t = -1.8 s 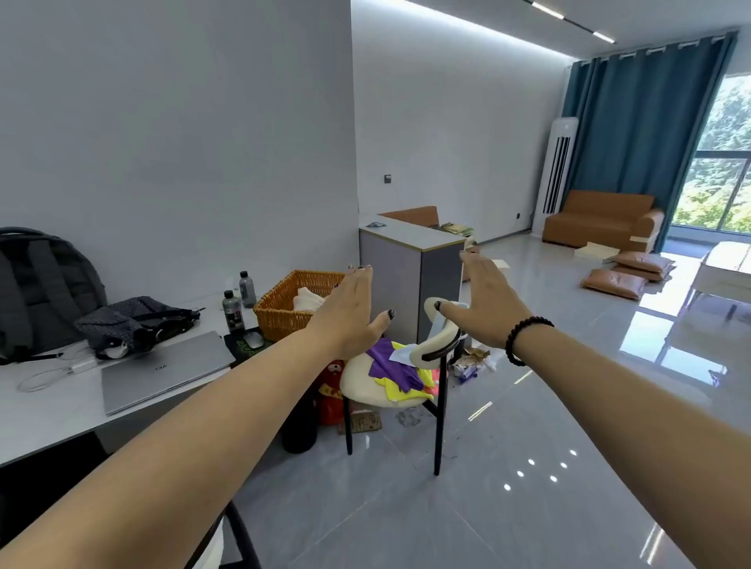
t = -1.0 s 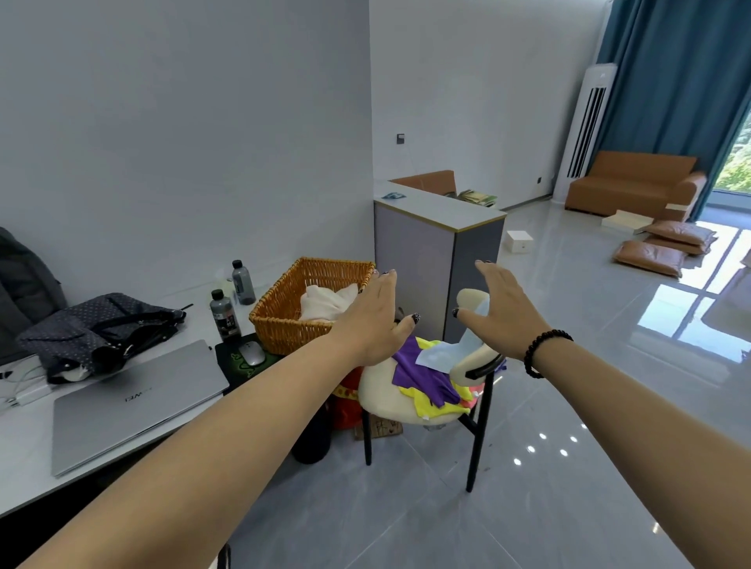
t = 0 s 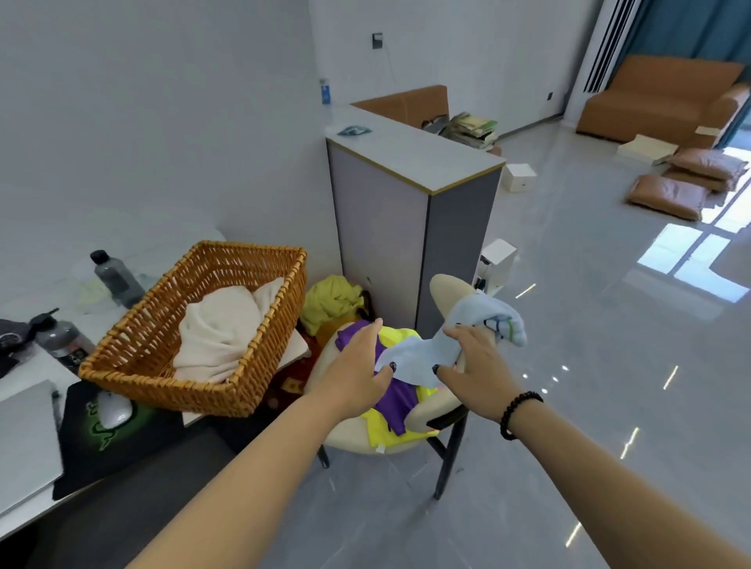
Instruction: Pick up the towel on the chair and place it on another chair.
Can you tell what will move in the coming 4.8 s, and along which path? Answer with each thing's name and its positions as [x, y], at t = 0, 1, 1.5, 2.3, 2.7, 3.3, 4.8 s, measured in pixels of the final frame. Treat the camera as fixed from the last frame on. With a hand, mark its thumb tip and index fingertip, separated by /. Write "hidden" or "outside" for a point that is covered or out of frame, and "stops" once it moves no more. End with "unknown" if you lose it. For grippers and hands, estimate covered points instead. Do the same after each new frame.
light blue towel: [440, 346] [453, 343] [438, 317] [398, 320] [385, 353] [364, 404] [366, 427]
left hand: [392, 363]/[378, 316] [430, 309]/[423, 296] [445, 306]/[436, 287] [397, 256]/[390, 252] [372, 289]/[376, 300] [362, 347]/[354, 353] [369, 361]/[362, 370]
right hand: [439, 367]/[444, 328] [488, 319]/[474, 306] [456, 265]/[444, 261] [401, 281]/[397, 273] [380, 279]/[379, 281] [410, 348]/[437, 347] [413, 371]/[410, 373]

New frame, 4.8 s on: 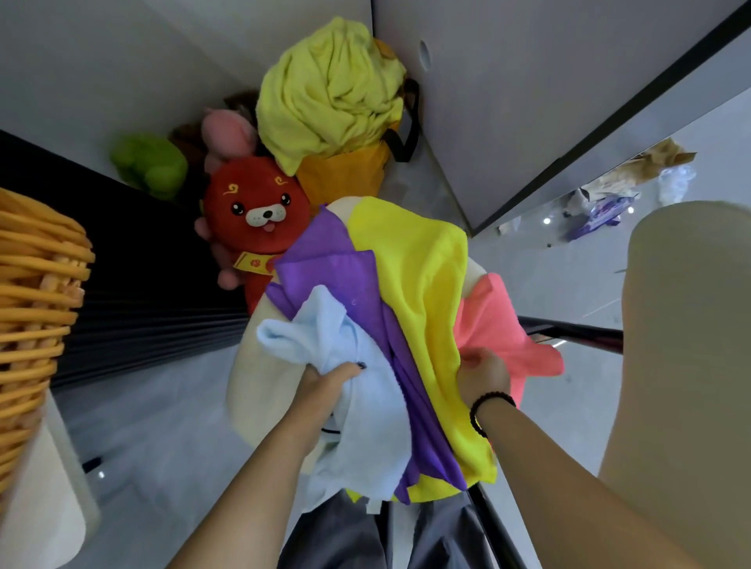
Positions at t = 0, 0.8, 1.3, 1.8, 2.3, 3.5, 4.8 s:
light blue towel: [354, 399] [333, 399] [319, 417] outside hidden hidden hidden
pile of purple, yellow and pink towels: [420, 334] [386, 330] [394, 371] hidden hidden hidden hidden
left hand: [365, 364]/[351, 355] [340, 361]/[297, 347] [348, 388]/[335, 355] outside/[374, 484] unknown
right hand: [464, 364]/[456, 358] [442, 329]/[465, 334] [374, 383]/[373, 357] [508, 514]/[476, 435] unknown

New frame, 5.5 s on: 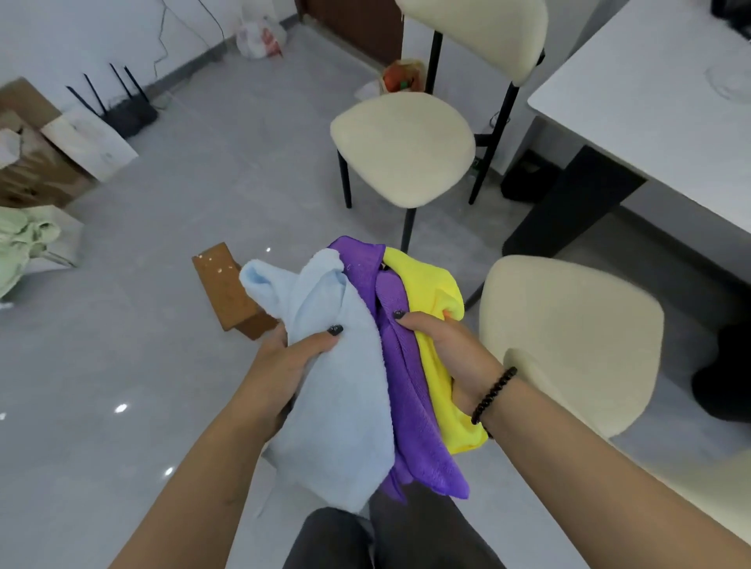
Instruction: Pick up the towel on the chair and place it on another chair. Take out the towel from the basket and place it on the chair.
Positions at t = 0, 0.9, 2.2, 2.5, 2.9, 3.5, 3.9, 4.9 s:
light blue towel: [332, 375] [281, 142] [379, 35] [390, 93] [382, 107] [382, 99] [407, 85] [407, 85]
pile of purple, yellow and pink towels: [417, 352] [349, 155] [413, 48] [420, 106] [419, 125] [418, 115] [428, 120] [428, 120]
left hand: [340, 328]/[330, 312] [293, 105]/[298, 115] [393, 14]/[398, 22] [402, 81]/[406, 85] [393, 100]/[394, 99] [401, 88]/[400, 83] [427, 41]/[439, 37] [560, 136]/[590, 139]
right hand: [393, 309]/[409, 312] [340, 104]/[367, 144] [417, 26]/[423, 37] [418, 88]/[419, 106] [431, 131]/[434, 134] [423, 114]/[441, 126] [451, 55]/[461, 48] [603, 198]/[648, 178]

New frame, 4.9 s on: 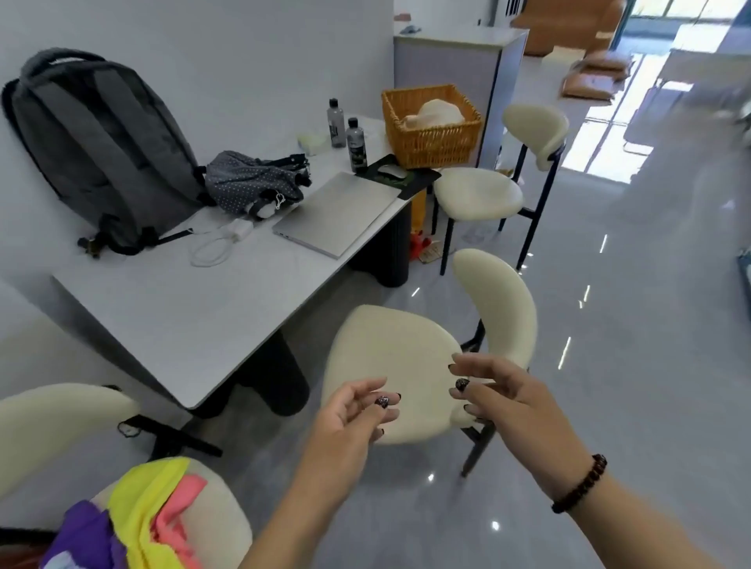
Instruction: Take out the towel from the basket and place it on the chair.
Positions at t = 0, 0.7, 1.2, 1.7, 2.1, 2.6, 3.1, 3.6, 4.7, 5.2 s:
white towel with red print: [434, 115] [434, 115] [434, 115] [434, 115] [434, 115] [434, 115] [434, 115] [437, 118] [447, 55] [446, 51]
left hand: [379, 407]/[390, 387] [501, 244]/[505, 233] [550, 188]/[552, 180] [561, 143]/[562, 138] [526, 117]/[529, 112] [490, 92]/[488, 88] [464, 101]/[441, 89] [443, 122]/[440, 124] [447, 72]/[443, 59] [437, 14]/[438, 11]
right hand: [460, 386]/[450, 361] [548, 246]/[540, 229] [598, 190]/[590, 180] [605, 135]/[598, 126] [561, 115]/[554, 108] [523, 90]/[518, 83] [485, 76]/[479, 74] [465, 77]/[458, 75] [449, 13]/[447, 8] [446, 46]/[431, 35]

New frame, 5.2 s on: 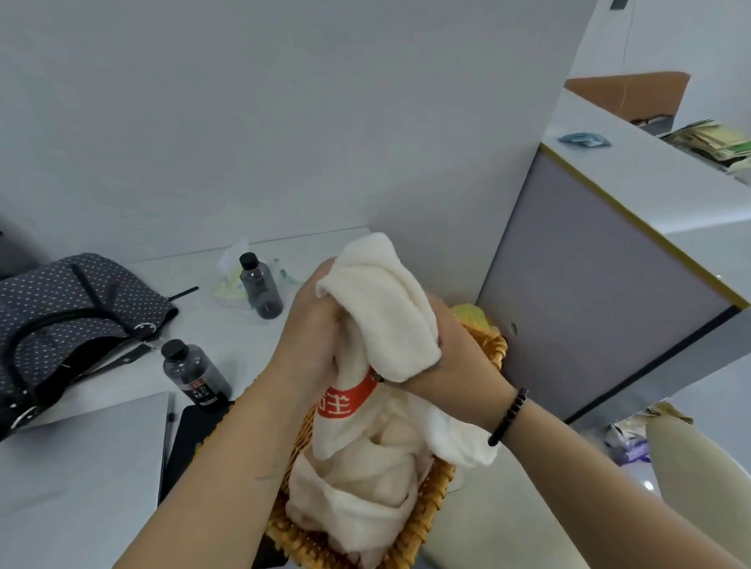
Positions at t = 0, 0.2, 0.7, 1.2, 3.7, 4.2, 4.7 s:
white towel with red print: [375, 375] [377, 369] [309, 410] [309, 417] [443, 456] [425, 436] [426, 437]
wicker basket: [352, 458] [352, 458] [352, 458] [352, 458] [361, 422] [360, 432] [365, 434]
left hand: [364, 281]/[379, 267] [369, 302]/[343, 242] [271, 364]/[260, 344] [285, 375]/[275, 354] [315, 353]/[305, 324] [296, 365]/[301, 353] [301, 366]/[307, 363]
right hand: [369, 370]/[385, 290] [383, 297]/[388, 266] [389, 406]/[405, 353] [377, 390]/[372, 393] [475, 403]/[469, 406] [453, 398]/[461, 403] [456, 397]/[464, 406]

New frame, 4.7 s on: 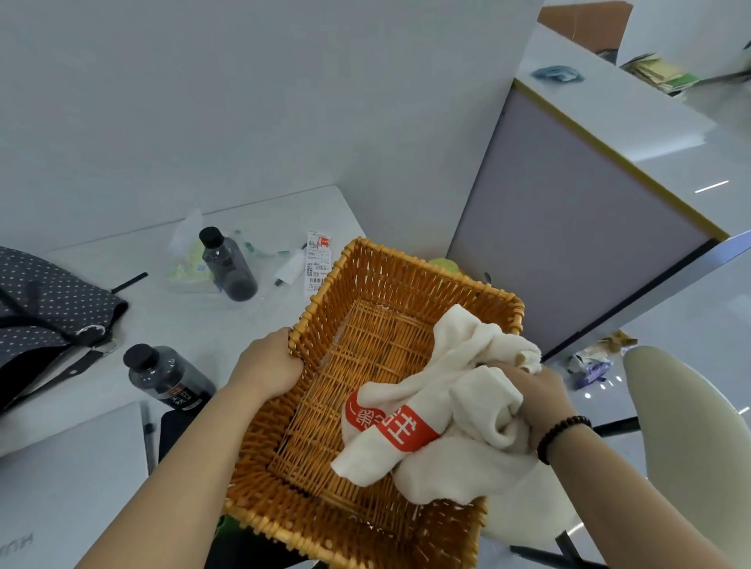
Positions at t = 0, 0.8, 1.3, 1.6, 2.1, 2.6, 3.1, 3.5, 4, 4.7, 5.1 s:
white towel with red print: [452, 411] [550, 497] outside outside hidden hidden hidden hidden hidden hidden hidden
wicker basket: [373, 411] [426, 480] outside outside outside hidden hidden hidden hidden hidden hidden
left hand: [300, 353]/[304, 349] [319, 501]/[326, 494] outside outside unknown
right hand: [482, 367]/[493, 375] [570, 421]/[581, 424] [569, 536]/[612, 561] outside unknown

